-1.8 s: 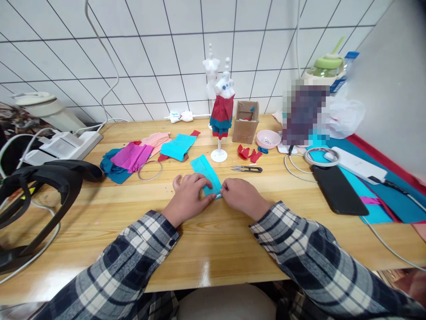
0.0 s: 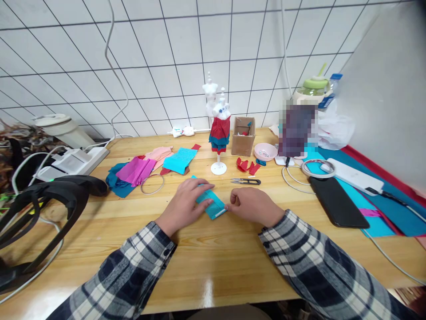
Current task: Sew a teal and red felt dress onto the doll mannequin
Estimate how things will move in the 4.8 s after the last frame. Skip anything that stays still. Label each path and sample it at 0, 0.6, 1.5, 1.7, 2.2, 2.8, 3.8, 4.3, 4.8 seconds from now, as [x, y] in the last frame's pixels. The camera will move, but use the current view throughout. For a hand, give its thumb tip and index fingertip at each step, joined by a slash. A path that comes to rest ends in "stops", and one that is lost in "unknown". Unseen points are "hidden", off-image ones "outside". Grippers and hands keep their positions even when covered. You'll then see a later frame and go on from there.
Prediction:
teal fabric strip: [210, 201] [207, 199] [214, 202] [214, 206] [214, 207] [215, 207] [214, 208] stops
small white tape backing strip: [220, 213] [218, 201] [220, 191] [221, 190] [220, 192] stops
left hand: [212, 200]/[215, 189] [216, 197]/[218, 191] [217, 191]/[217, 194] [219, 191]/[219, 192] [217, 192]/[217, 194] stops
right hand: [227, 206]/[234, 204] [221, 201]/[225, 198] [225, 192]/[224, 194] [226, 192]/[224, 194] [224, 193]/[223, 193] [224, 192]/[222, 192] [223, 192]/[220, 194] [222, 193]/[219, 193] [220, 196]/[216, 194]

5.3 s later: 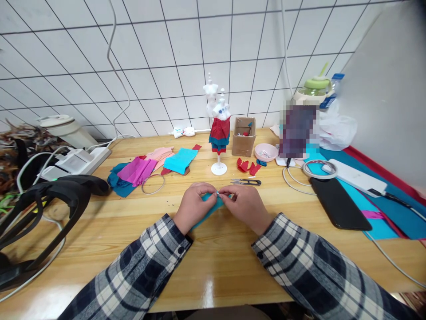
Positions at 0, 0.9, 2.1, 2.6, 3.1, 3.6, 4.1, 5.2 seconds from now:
small white tape backing strip: [218, 194] [219, 193] [217, 193] [219, 192] [219, 192] [217, 193] [218, 193] [228, 183]
left hand: [215, 194]/[218, 195] [217, 192]/[218, 193] [215, 193]/[217, 196] [217, 193]/[219, 195] [219, 194]/[219, 195] [215, 194]/[217, 196] [217, 194]/[219, 196] [203, 178]/[202, 179]
right hand: [221, 195]/[218, 194] [223, 195]/[221, 194] [221, 194]/[215, 194] [222, 195]/[219, 194] [223, 193]/[221, 195] [220, 194]/[216, 195] [222, 195]/[220, 195] [233, 182]/[235, 183]

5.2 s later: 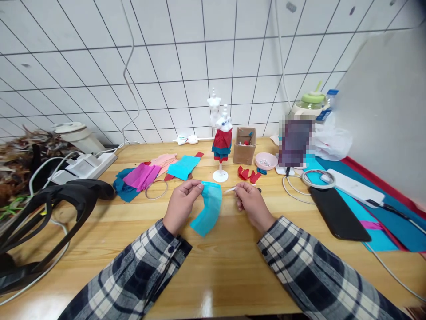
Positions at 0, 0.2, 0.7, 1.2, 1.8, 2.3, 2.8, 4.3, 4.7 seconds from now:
teal fabric strip: [210, 210] [206, 212] [207, 224] [207, 221] [208, 224] [213, 229] [214, 230] stops
small white tape backing strip: [230, 190] [238, 179] [248, 136] hidden hidden hidden hidden hidden hidden
left hand: [205, 184]/[204, 186] [197, 185]/[197, 188] [206, 190]/[205, 194] [206, 190]/[206, 194] [210, 194]/[210, 196] [214, 196]/[215, 199] [215, 199]/[214, 201] [213, 201]/[216, 201] [214, 197]/[215, 202]
right hand: [234, 189]/[237, 191] [240, 178]/[244, 180] [251, 136]/[251, 138] [258, 134]/[254, 134] [217, 193]/[217, 192] [217, 195]/[220, 195] [217, 196]/[217, 196] [218, 201]/[212, 201] [218, 200]/[213, 200]

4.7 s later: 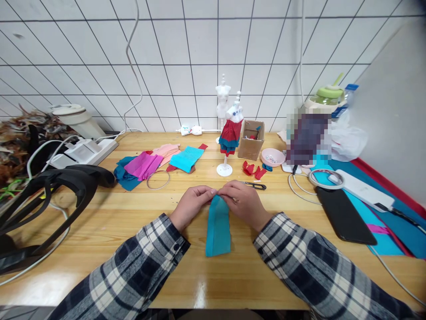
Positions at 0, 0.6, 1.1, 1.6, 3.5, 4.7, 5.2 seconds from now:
teal fabric strip: [218, 226] [220, 219] [219, 215] [219, 228] [258, 166] [359, 189] [353, 225]
doll mannequin in red and teal dress: [231, 134] [231, 134] [231, 134] [231, 134] [238, 154] [244, 158] [244, 158]
left hand: [218, 191]/[219, 197] [216, 190]/[216, 194] [216, 187]/[216, 185] [220, 203]/[225, 204] [241, 126]/[241, 123] [250, 164]/[235, 110] [323, 236]/[304, 219]
right hand: [223, 195]/[216, 194] [218, 195]/[219, 192] [224, 187]/[224, 190] [223, 199]/[212, 189] [257, 154]/[257, 147] [420, 193]/[397, 186] unknown

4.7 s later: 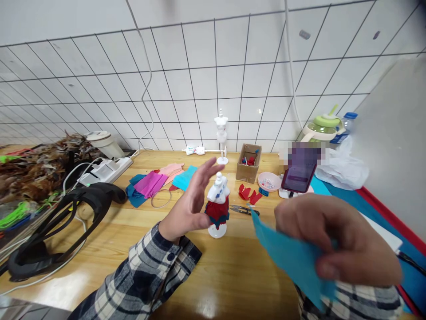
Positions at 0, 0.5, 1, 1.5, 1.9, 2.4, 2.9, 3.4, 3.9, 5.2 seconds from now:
teal fabric strip: [293, 258] [283, 293] [250, 270] [232, 251] [215, 229] [226, 225] [230, 226] [248, 211] [235, 202] [245, 212]
doll mannequin in red and teal dress: [218, 209] [218, 209] [218, 209] [218, 209] [218, 209] [218, 209] [218, 209] [222, 200] [216, 176] [211, 173]
left hand: [210, 225]/[216, 161] [264, 294]/[257, 272] [233, 260]/[240, 260] [219, 242]/[224, 243] [197, 238]/[196, 169] [210, 215]/[215, 177] [208, 217]/[215, 174] [225, 186]/[224, 171] [216, 162]/[216, 148] [166, 210]/[162, 208]
right hand: [318, 278]/[329, 258] outside/[294, 278] [249, 287]/[231, 214] [229, 259]/[217, 226] [223, 226]/[222, 226] [226, 217]/[230, 220] [234, 224]/[236, 223] [248, 204]/[248, 198] [228, 231]/[229, 219] [211, 225]/[212, 228]

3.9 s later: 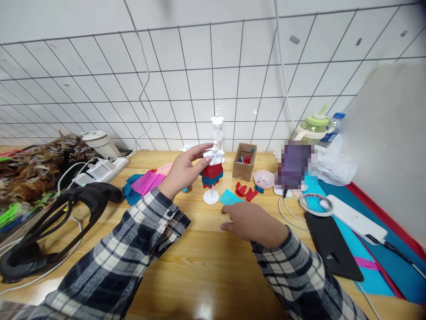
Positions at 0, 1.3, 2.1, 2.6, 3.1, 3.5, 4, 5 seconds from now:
teal fabric strip: [232, 199] [242, 209] [242, 209] [242, 209] [242, 209] [242, 209] [242, 209] [236, 209]
thin white tape roll: hidden [161, 196] [201, 209] [202, 211] [197, 214] [197, 214] [204, 221] [193, 220]
left hand: [212, 158]/[213, 145] [164, 208]/[159, 207] [204, 218]/[207, 213] [205, 219]/[208, 208] [208, 224]/[204, 205] [209, 225]/[202, 204] [211, 232]/[211, 210] [200, 220]/[202, 217]
right hand: [224, 225]/[226, 215] [208, 222]/[210, 225] [218, 214]/[218, 208] [215, 218]/[209, 212] [205, 228]/[206, 220] [206, 227]/[209, 227] [206, 235]/[211, 234] [241, 214]/[247, 204]

